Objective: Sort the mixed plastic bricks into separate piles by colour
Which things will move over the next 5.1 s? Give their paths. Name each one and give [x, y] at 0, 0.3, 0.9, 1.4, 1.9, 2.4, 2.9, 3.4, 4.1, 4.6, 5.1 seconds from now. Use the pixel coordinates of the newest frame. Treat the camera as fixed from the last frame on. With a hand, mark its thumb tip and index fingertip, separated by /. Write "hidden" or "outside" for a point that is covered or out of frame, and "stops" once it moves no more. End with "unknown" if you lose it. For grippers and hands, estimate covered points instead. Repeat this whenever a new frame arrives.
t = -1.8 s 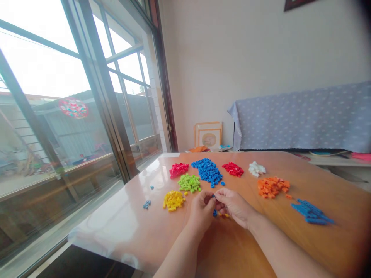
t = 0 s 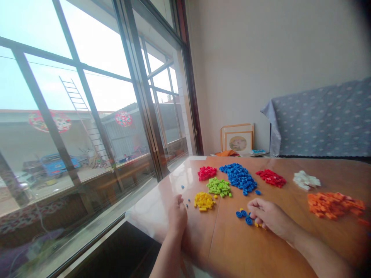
round blue brick: [243, 213] [243, 213] [243, 213] [243, 213] [243, 213] [243, 213] [243, 213] [243, 213] [243, 213] [240, 198] hidden
left hand: [183, 204]/[183, 196] [188, 201]/[184, 197] [188, 197]/[185, 193] [222, 202]/[223, 198] [233, 201]/[236, 200] [237, 212]/[240, 208] [240, 196]/[240, 193] [241, 177]/[239, 174] [240, 208]/[245, 205] [245, 200]/[246, 200] [245, 173]/[241, 176]
right hand: [249, 208]/[249, 212] [249, 208]/[249, 212] [248, 208]/[249, 212] [257, 199]/[257, 203] [264, 198]/[261, 199] [258, 205]/[257, 208] [274, 189]/[272, 192] [280, 186]/[278, 189] [279, 188]/[276, 191] [277, 188]/[274, 190] [277, 186]/[274, 189]

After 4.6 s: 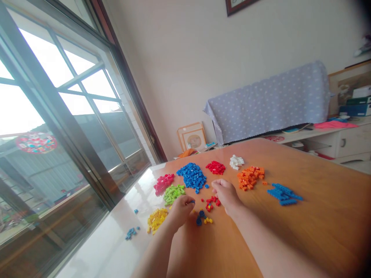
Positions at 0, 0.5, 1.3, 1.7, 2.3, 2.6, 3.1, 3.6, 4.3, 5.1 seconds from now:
left hand: [194, 205]/[195, 203] [193, 175]/[190, 179] [191, 209]/[192, 204] [194, 213]/[195, 212] [164, 209]/[168, 203] [171, 205]/[175, 201] [197, 211]/[203, 210] [186, 208]/[188, 206] [188, 209]/[192, 206] [199, 214]/[199, 214]
right hand: [213, 183]/[213, 186] [214, 181]/[213, 184] [212, 186]/[212, 188] [211, 187]/[211, 189] [211, 188]/[211, 190] [211, 188]/[212, 190] [210, 201]/[209, 204] stops

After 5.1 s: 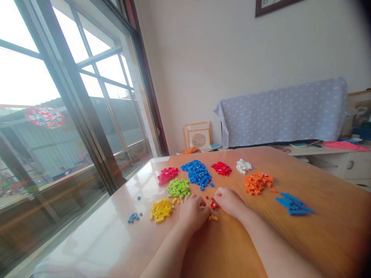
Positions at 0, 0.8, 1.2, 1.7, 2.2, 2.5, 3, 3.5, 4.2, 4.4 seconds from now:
left hand: [205, 209]/[205, 209] [201, 183]/[200, 183] [201, 178]/[200, 177] [200, 195]/[201, 195] [206, 204]/[212, 204] [212, 203]/[218, 202] [206, 199]/[211, 198] [199, 211]/[205, 208] [204, 220]/[207, 216] [205, 220]/[208, 218]
right hand: [217, 198]/[217, 201] [229, 176]/[227, 181] [230, 176]/[228, 180] [228, 177]/[227, 181] [226, 179]/[225, 183] stops

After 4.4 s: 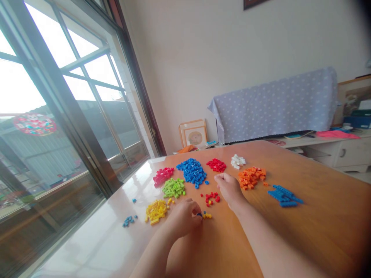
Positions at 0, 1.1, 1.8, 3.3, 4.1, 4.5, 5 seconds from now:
left hand: [198, 219]/[201, 216] [188, 181]/[187, 180] unknown
right hand: [217, 177]/[217, 182] [217, 180]/[216, 182] [221, 195]/[220, 198] [185, 193]/[183, 189] [163, 201]/[162, 199] [165, 199]/[164, 197] [206, 192]/[204, 190]

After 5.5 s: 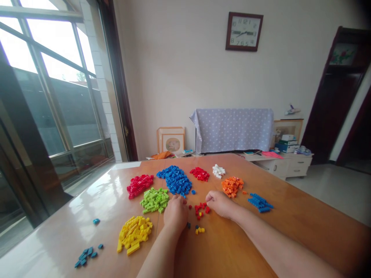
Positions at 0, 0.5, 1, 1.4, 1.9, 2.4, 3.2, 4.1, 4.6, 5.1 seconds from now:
right hand: [210, 206]/[208, 203] [207, 205]/[206, 205] [205, 200]/[203, 198] [205, 203]/[203, 204] [201, 175]/[203, 177] [204, 175]/[204, 177] [212, 214]/[208, 210] [209, 198]/[209, 198] [203, 174]/[203, 174] [204, 183]/[203, 184]

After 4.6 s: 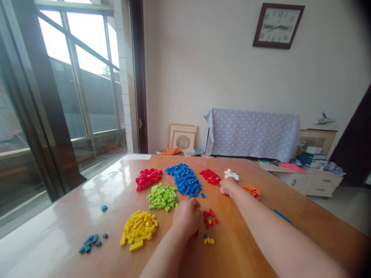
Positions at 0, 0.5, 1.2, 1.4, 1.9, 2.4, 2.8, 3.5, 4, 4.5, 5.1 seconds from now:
small red brick: hidden hidden hidden hidden hidden [214, 214] [214, 217] [211, 208] stops
left hand: [195, 210]/[199, 209] [193, 210]/[198, 209] [193, 210]/[198, 210] [194, 211]/[198, 210] [196, 211]/[199, 209] [197, 212]/[201, 212] [207, 218]/[211, 218] [208, 214]/[211, 213] [204, 212]/[207, 212] [205, 213]/[207, 214] [207, 213]/[209, 216]
right hand: [215, 177]/[215, 176] [216, 187]/[214, 188] [217, 203]/[214, 203] [217, 204]/[214, 203] [219, 211]/[215, 209] [223, 222]/[214, 214] [221, 224]/[215, 219] [213, 213]/[211, 211] [214, 207]/[213, 205] stops

